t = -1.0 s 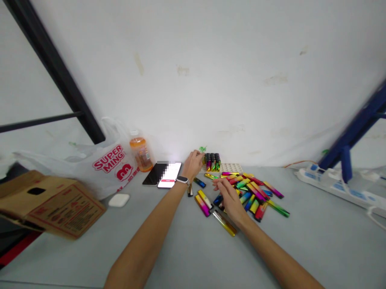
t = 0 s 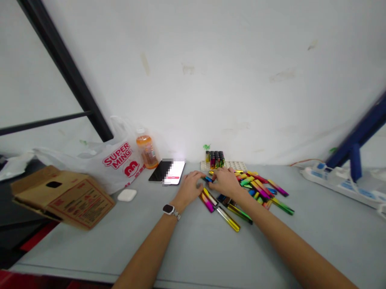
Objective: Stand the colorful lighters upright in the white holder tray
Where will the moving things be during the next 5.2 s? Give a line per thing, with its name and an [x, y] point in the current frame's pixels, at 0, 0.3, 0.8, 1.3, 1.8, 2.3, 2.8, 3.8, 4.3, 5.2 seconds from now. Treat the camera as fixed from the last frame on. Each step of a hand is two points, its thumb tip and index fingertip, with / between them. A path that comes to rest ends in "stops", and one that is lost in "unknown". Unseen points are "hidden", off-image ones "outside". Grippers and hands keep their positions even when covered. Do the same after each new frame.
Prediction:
blue gradient lighter: [208, 179] [216, 184] [220, 182] [229, 185] [230, 188] [229, 189] [230, 189] [230, 189] [225, 188] [207, 156]
left hand: [200, 184]/[207, 177] [216, 187]/[222, 182] [218, 185]/[217, 181] [219, 186]/[219, 190] [221, 189]/[221, 193] [220, 189]/[221, 193] [220, 189]/[220, 193] [221, 189]/[221, 193] [221, 186]/[220, 181] [210, 156]/[210, 151]
right hand: [211, 183]/[214, 181] [221, 183]/[226, 187] [219, 174]/[216, 176] [230, 173]/[226, 193] [230, 176]/[228, 194] [229, 176]/[227, 195] [229, 176]/[227, 195] [230, 179]/[227, 195] [224, 178]/[221, 187] [217, 183]/[217, 181]

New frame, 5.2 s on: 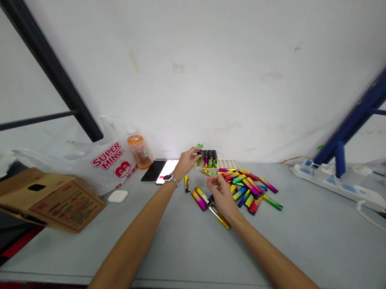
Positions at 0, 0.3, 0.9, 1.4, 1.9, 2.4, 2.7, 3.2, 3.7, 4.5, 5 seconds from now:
green and gold lighter: [209, 173] [209, 173] [209, 173] [209, 173] [209, 174] [214, 179] [222, 177] [224, 184] [224, 186] stops
left hand: [202, 155]/[202, 151] [203, 154]/[204, 151] [201, 156]/[203, 152] [199, 160]/[203, 156] [200, 179]/[204, 179] [209, 186]/[213, 177] [211, 186]/[212, 188] [208, 184]/[209, 190] stops
right hand: [207, 182]/[208, 181] [204, 185]/[204, 185] [203, 187]/[203, 189] [213, 180]/[212, 181] [213, 178]/[215, 174] [212, 179]/[216, 184] [220, 175]/[220, 179] [217, 180]/[220, 193] [218, 184]/[220, 195] stops

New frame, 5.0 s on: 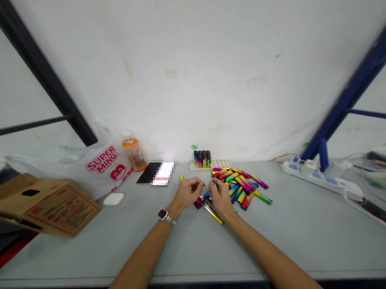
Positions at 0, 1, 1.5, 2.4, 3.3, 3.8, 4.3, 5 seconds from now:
green and gold lighter: [216, 185] [209, 180] [193, 157] stops
gold and silver lighter: [182, 178] [182, 178] [182, 178] [182, 178] [188, 177] [191, 177] [192, 175] [201, 179]
yellow and silver lighter: [193, 194] [193, 194] [193, 194] [193, 194] [193, 194] [200, 193] stops
left hand: [204, 183]/[203, 191] [212, 184]/[211, 182] [195, 158]/[194, 155] [195, 159]/[195, 155] [184, 168]/[190, 168] [187, 162]/[198, 163] [188, 170]/[193, 170] [207, 185]/[205, 183]
right hand: [210, 182]/[212, 191] [213, 177]/[208, 175] [212, 174]/[209, 175] [208, 177]/[204, 182] [202, 179]/[203, 182] [204, 179]/[206, 182] [196, 180]/[201, 180] [205, 179]/[206, 181]

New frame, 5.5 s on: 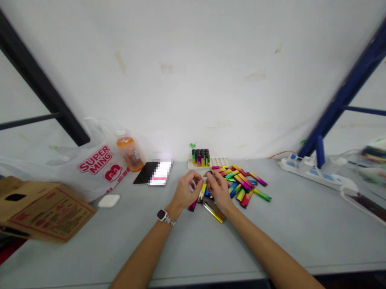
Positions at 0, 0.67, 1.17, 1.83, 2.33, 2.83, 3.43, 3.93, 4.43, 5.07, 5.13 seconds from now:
gold and silver lighter: [208, 181] [213, 184] [213, 184] [213, 184] [213, 184] [207, 181] [191, 155] [193, 159] stops
magenta and gold lighter: [193, 206] [193, 206] [193, 206] [193, 206] [193, 206] [193, 206] [193, 206] [193, 206] [193, 206] [189, 192] [190, 190]
left hand: [203, 181]/[202, 183] [208, 186]/[208, 190] [208, 187]/[208, 191] [208, 186]/[208, 191] [207, 186]/[207, 190] [208, 181]/[205, 179] [192, 157]/[192, 154] [195, 158]/[196, 156] [193, 159]/[195, 156] [179, 168]/[184, 164] [179, 169]/[183, 165]

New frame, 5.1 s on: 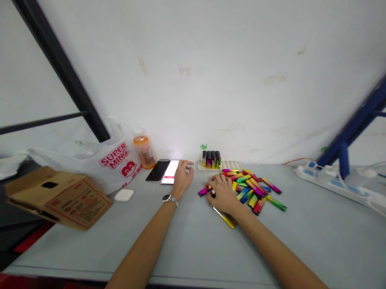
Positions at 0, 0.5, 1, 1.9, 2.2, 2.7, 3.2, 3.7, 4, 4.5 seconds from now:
magenta and gold lighter: [204, 191] [207, 183] [225, 182] [229, 184] [228, 184] [228, 184] [227, 183] [218, 179] [209, 163] [206, 162]
left hand: [191, 169]/[195, 165] [195, 172]/[199, 170] [202, 174]/[206, 173] [209, 179]/[213, 179] [210, 180]/[213, 179] [210, 180]/[213, 180] [210, 180]/[214, 180] [219, 178]/[218, 175] [209, 165]/[207, 159] [207, 161]/[208, 156]
right hand: [209, 194]/[206, 189] [209, 186]/[208, 184] [221, 171]/[223, 190] [219, 178]/[221, 192] [219, 178]/[222, 194] [220, 178]/[223, 192] [219, 178]/[222, 192] [222, 174]/[216, 180] [230, 169]/[226, 171] [224, 173]/[223, 177]

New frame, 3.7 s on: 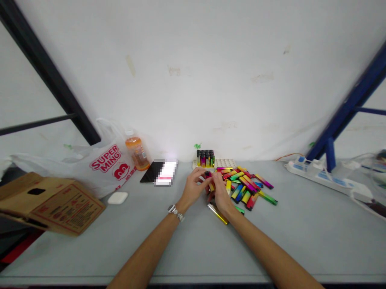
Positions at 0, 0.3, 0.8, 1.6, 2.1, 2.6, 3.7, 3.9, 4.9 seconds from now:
magenta and gold lighter: [209, 177] [200, 162] stops
gold and green lighter: [240, 210] [240, 210] [240, 210] [240, 210] hidden hidden [215, 171] [218, 175] [218, 185]
blue and gold lighter: hidden [212, 187] [212, 187] [212, 187] [220, 183] hidden hidden hidden hidden
left hand: [211, 177]/[211, 174] [202, 164]/[200, 158] [200, 160]/[201, 155] [196, 167]/[199, 156] [225, 197]/[228, 180] [208, 178]/[210, 174] [209, 185]/[212, 187] [207, 182]/[208, 189] [210, 181]/[209, 188]
right hand: [214, 173]/[209, 179] [221, 167]/[219, 170] [216, 171]/[216, 175] [222, 176]/[219, 176] [228, 182]/[225, 183] [219, 177]/[216, 177] [210, 172]/[212, 172] [211, 175]/[213, 175] [210, 181]/[210, 193]

